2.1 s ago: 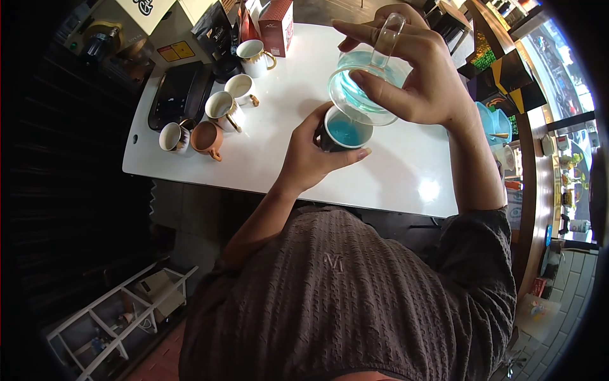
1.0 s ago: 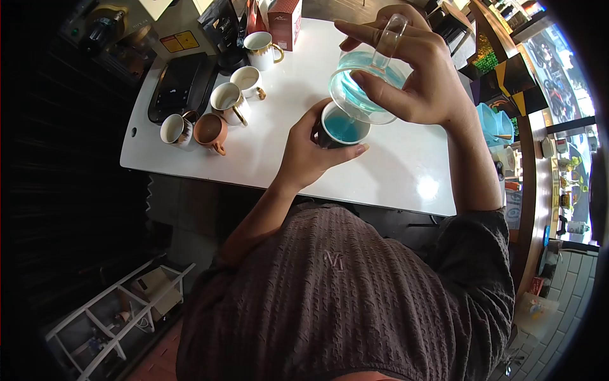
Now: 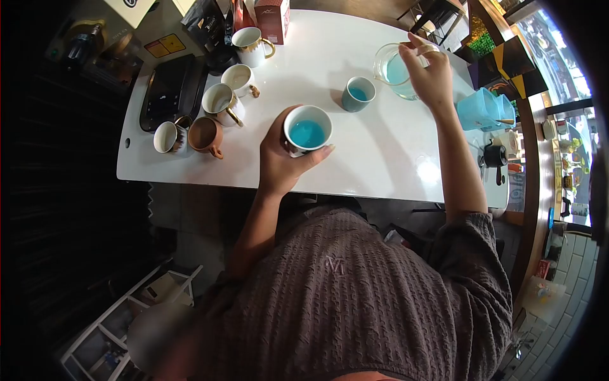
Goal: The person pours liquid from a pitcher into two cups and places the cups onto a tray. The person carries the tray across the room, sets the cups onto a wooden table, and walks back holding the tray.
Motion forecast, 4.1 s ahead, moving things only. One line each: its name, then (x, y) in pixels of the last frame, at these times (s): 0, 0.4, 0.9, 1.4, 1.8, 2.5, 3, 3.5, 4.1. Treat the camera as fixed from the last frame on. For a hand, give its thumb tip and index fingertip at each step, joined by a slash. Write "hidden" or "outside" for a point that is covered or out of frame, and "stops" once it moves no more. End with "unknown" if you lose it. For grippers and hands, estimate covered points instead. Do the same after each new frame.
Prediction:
clear glass pitcher: (400, 70) (390, 74) (384, 73) (383, 72) (383, 70) (381, 72) (380, 73) (402, 60) (379, 79)
teal cup with white interior: (307, 130) (284, 133) (280, 137) (279, 139) (281, 138) (282, 134) (286, 133) (288, 130) (329, 126)
left hand: (328, 149)/(307, 112) (306, 148)/(283, 115) (303, 151)/(278, 119) (303, 154)/(279, 123) (305, 152)/(280, 121) (305, 148)/(284, 118) (308, 148)/(287, 120) (311, 146)/(292, 116) (350, 153)/(335, 104)
right hand: (402, 50)/(406, 42) (386, 62)/(394, 43) (377, 64)/(385, 42) stops

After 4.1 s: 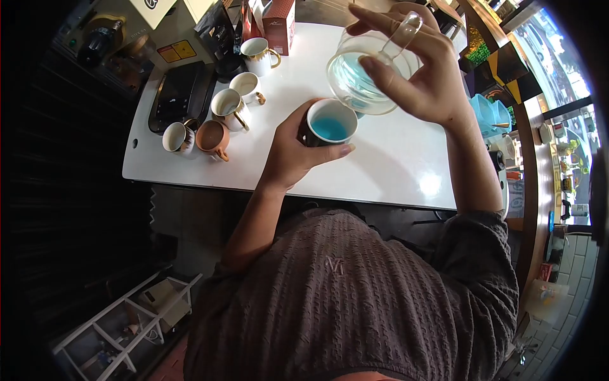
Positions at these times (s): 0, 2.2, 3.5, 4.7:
clear glass pitcher: (371, 74) (376, 66) (397, 67) (378, 71)
teal cup with white interior: (330, 124) (348, 121) (313, 115) (297, 126)
left hand: (349, 148)/(336, 105) (368, 146)/(353, 105) (335, 135)/(318, 99) (317, 143)/(301, 112)
right hand: (371, 66)/(360, 5) (374, 95)/(345, 31) (398, 47)/(395, 32) (367, 78)/(362, 54)

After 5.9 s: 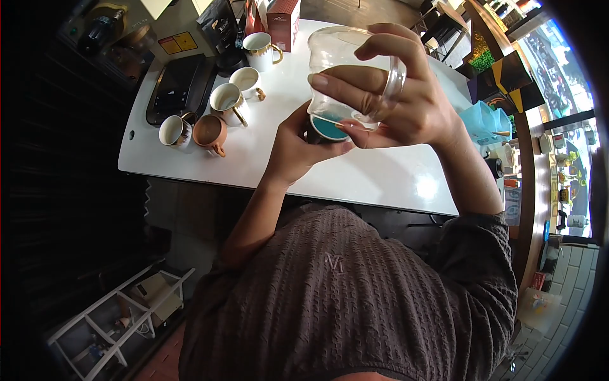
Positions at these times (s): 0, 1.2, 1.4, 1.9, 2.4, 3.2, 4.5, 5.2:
clear glass pitcher: (350, 76) (447, 142) (446, 156) (452, 168) (455, 168) (461, 167) stops
teal cup with white interior: (328, 126) (311, 101) (314, 95) (322, 89) stops
left hand: (348, 147)/(337, 110) (327, 115)/(316, 90) (329, 107)/(322, 87) (337, 99)/(330, 83) (335, 100)/(321, 79) (326, 126)/(301, 109) outside outside
right hand: (350, 115)/(318, 79) (469, 140)/(468, 134) (469, 156)/(466, 152) (477, 168)/(473, 164) (478, 176)/(471, 175) (435, 175)/(455, 182) (265, 356)/(261, 348) (254, 355)/(255, 352)

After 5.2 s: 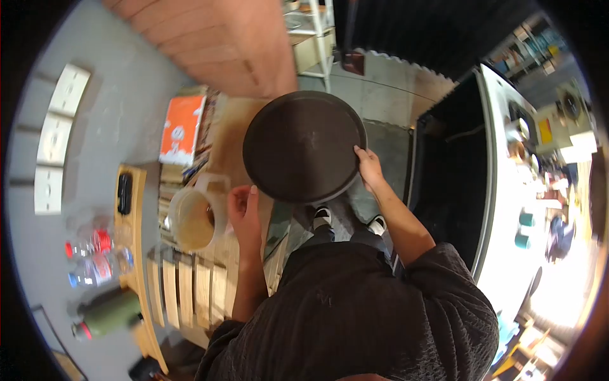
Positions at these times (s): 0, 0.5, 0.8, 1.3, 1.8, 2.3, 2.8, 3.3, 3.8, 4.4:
teal cup with white interior: (526, 219) (526, 219) (526, 219) (526, 219) (526, 219) (526, 219) (526, 219) (539, 223) (527, 209) (497, 204)
teal cup with white interior: (522, 241) (522, 241) (522, 241) (524, 242) (527, 236) (516, 210) (509, 208) stops
round dark serving tray: (304, 147) (511, 208) (512, 233) (516, 231) (523, 222) (524, 216) stops
left hand: (253, 188)/(250, 187) (427, 148)/(417, 148) (476, 175)/(463, 173) (486, 179)/(472, 175) (487, 169)/(476, 167) (484, 166)/(475, 169) (486, 169)/(474, 167) (481, 171)/(475, 165) stops
right hand: (357, 147)/(351, 148) (481, 232)/(473, 228) (508, 263)/(505, 261) (523, 239)/(529, 246) (527, 232)/(532, 238) (514, 207)/(523, 212) (531, 222)/(538, 234) (540, 215)/(545, 226) (527, 208)/(539, 209) (496, 206)/(512, 202)

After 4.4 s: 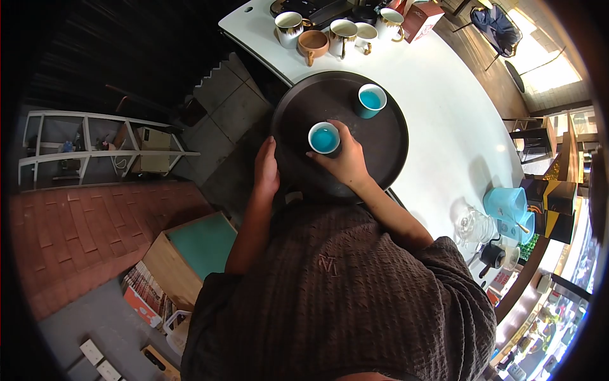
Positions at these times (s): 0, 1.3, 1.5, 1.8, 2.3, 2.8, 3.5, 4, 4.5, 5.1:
teal cup with white interior: (324, 139) (289, 157) (248, 175) (188, 175) (139, 139) (139, 63) outside outside outside outside
teal cup with white interior: (370, 101) (350, 97) (306, 98) (230, 95) (165, 74) (172, 15) outside outside outside outside
round dark serving tray: (340, 136) (321, 148) (286, 156) (211, 154) (149, 124) (152, 47) outside outside outside outside
left hand: (271, 138)/(276, 134) (236, 160)/(237, 158) (199, 182)/(208, 168) (148, 189)/(156, 174) (115, 169)/(122, 154) (120, 78)/(121, 76) outside outside outside outside
right hand: (312, 156)/(332, 121) (390, 111)/(386, 106) (354, 106)/(354, 99) (271, 88)/(269, 82) (195, 63)/(198, 54) (194, 7)/(197, 5) outside outside outside outside

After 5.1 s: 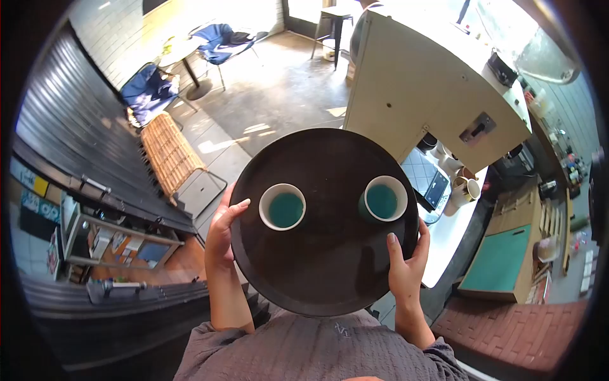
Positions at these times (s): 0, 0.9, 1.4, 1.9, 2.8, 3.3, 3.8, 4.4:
teal cup with white interior: (283, 207) (208, 133) (196, 95) (193, 76) (262, 22) (286, 8) (312, 0) outside
teal cup with white interior: (383, 199) (280, 116) (241, 79) (229, 61) (296, 16) (314, 3) outside outside
round dark serving tray: (324, 222) (238, 146) (209, 101) (203, 80) (274, 24) (294, 10) (321, 3) outside
left hand: (244, 204)/(244, 180) (184, 140)/(189, 132) (176, 97)/(184, 93) (176, 82)/(185, 79) (249, 28)/(258, 28) (273, 7)/(280, 8) outside/(306, 0) outside
right hand: (392, 236)/(413, 216) (289, 139)/(314, 127) (245, 98)/(266, 91) (231, 72)/(248, 67) (296, 18)/(307, 17) (306, 2)/outside outside outside

